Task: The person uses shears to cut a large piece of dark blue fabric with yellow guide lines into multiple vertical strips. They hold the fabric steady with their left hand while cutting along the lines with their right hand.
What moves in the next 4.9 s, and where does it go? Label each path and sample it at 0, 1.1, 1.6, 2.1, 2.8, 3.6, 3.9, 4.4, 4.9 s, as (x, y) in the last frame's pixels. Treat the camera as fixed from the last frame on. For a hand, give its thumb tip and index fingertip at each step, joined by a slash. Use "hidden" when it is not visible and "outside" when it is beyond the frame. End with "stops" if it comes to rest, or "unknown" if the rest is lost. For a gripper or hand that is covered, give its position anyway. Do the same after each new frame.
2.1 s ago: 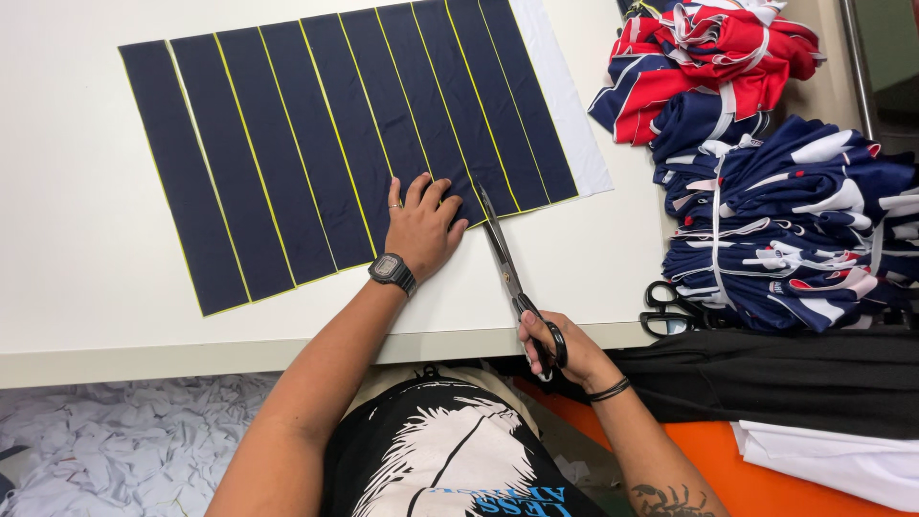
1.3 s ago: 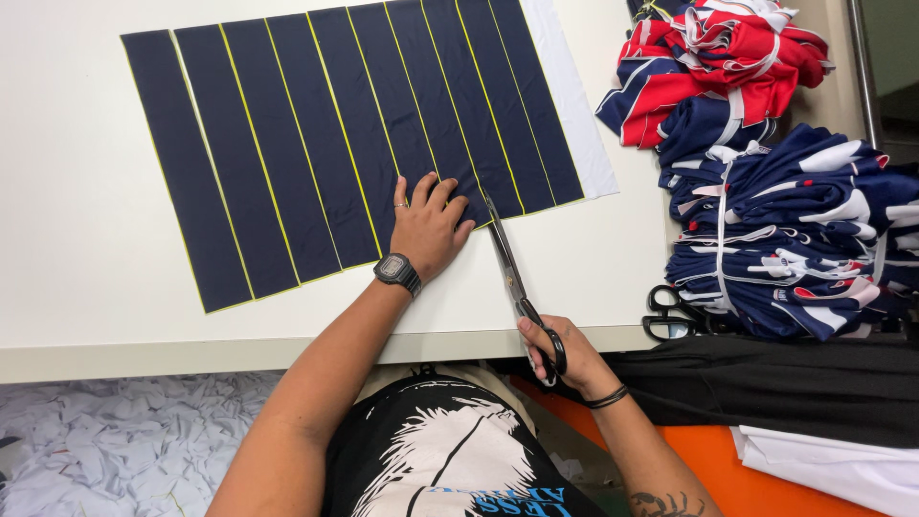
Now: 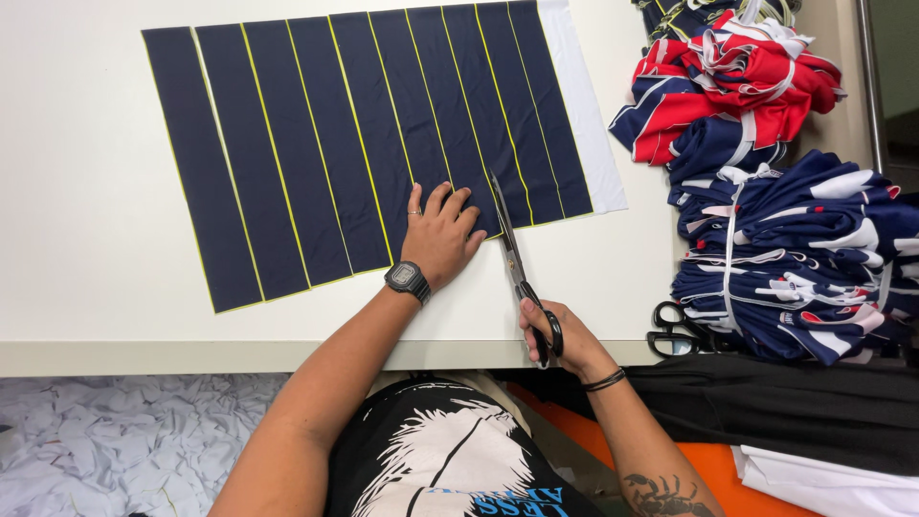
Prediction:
large black-handled metal shears: (520, 279) (514, 261) (513, 264) (509, 236) (504, 218) (502, 198) (501, 192) (501, 188) (495, 183)
right hand: (525, 298)/(524, 328) (518, 279)/(518, 310) (510, 282)/(519, 313) (512, 248)/(513, 283) (511, 230)/(511, 267) (511, 208)/(511, 247) (510, 201)/(511, 241) (507, 200)/(512, 238) (506, 194)/(507, 236)

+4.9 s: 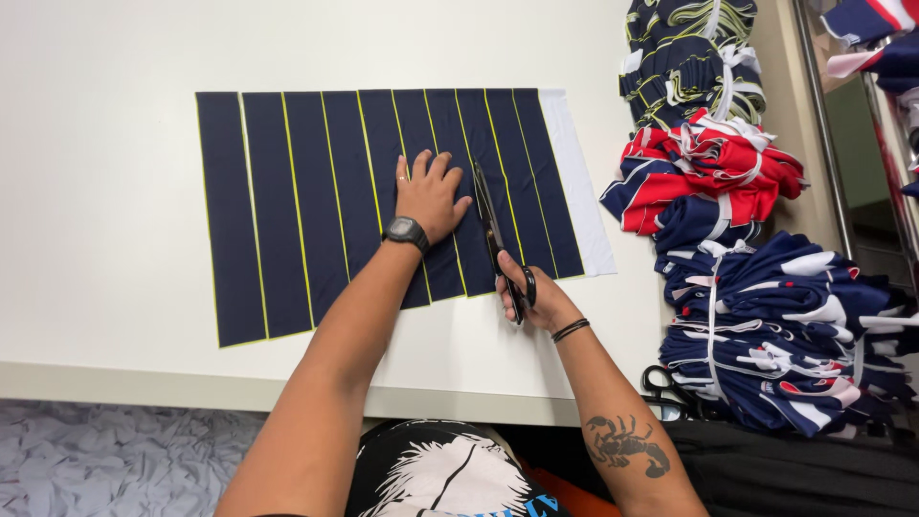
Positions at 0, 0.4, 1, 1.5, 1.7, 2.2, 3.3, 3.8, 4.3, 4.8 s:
large black-handled metal shears: (492, 241) (484, 222) (481, 211) (479, 198) (478, 199) (476, 178) (471, 163) (468, 150) (473, 154) (571, 402)
left hand: (468, 205)/(458, 179) (460, 202)/(450, 171) (461, 202)/(450, 171) (461, 203)/(451, 173) (462, 202)/(450, 172) (462, 205)/(451, 174) (460, 207)/(449, 175) (459, 206)/(448, 175) (458, 208)/(447, 176) (482, 256)/(479, 238)
right hand: (503, 252)/(502, 290) (491, 231)/(493, 269) (487, 218)/(490, 256) (485, 201)/(487, 241) (477, 206)/(487, 240) (482, 184)/(484, 225) (470, 173)/(479, 206) (475, 153)/(476, 196) (483, 168)/(480, 204) (587, 426)/(572, 452)

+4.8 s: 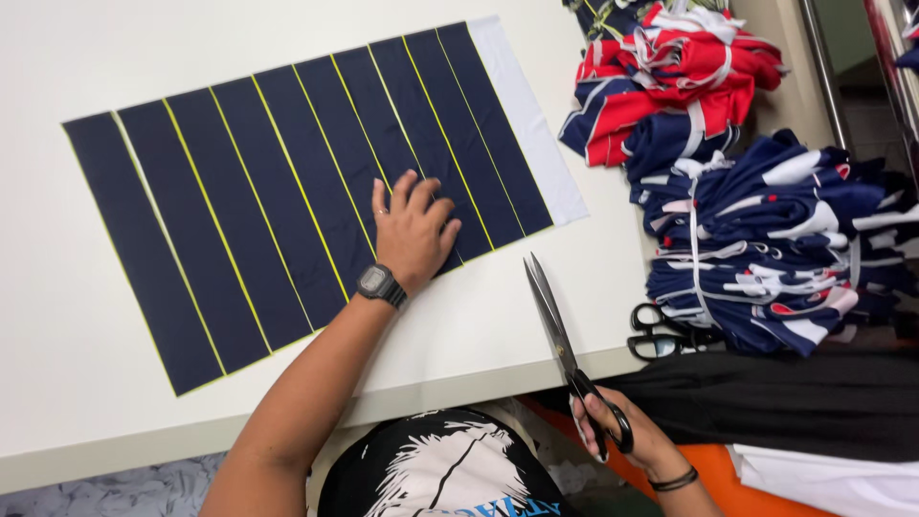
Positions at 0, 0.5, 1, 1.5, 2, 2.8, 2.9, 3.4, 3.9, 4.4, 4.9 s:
large black-handled metal shears: (569, 362) (529, 320) (529, 317) (527, 317) (521, 299) (519, 294) (517, 286) (511, 269) (508, 262) (503, 244) (501, 232)
left hand: (453, 223)/(446, 204) (473, 255)/(467, 237) stops
right hand: (585, 386)/(574, 411) (545, 350)/(539, 373) (543, 345)/(539, 369) (532, 348)/(544, 374) (534, 321)/(530, 348) (526, 314)/(530, 342) (527, 306)/(526, 335) (520, 284)/(520, 316) (519, 280)/(521, 312) (516, 262)/(516, 294) (514, 249)/(512, 282)

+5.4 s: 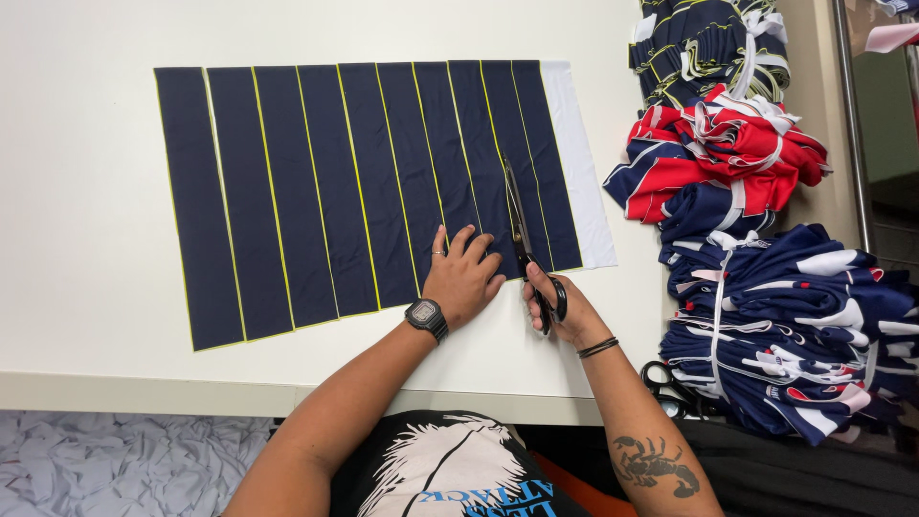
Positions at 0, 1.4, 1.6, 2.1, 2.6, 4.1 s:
large black-handled metal shears: (524, 250) (513, 221) (515, 219) (512, 199) (513, 199) (512, 165)
left hand: (500, 280)/(496, 261) (486, 201)/(475, 179) (486, 202)/(475, 179) (487, 202)/(475, 178) (488, 203)/(477, 179) (493, 207)/(482, 183)
right hand: (532, 264)/(527, 296) (515, 238)/(522, 269) (522, 229)/(522, 265) (521, 209)/(518, 248) (519, 209)/(520, 245) (515, 175)/(518, 212)

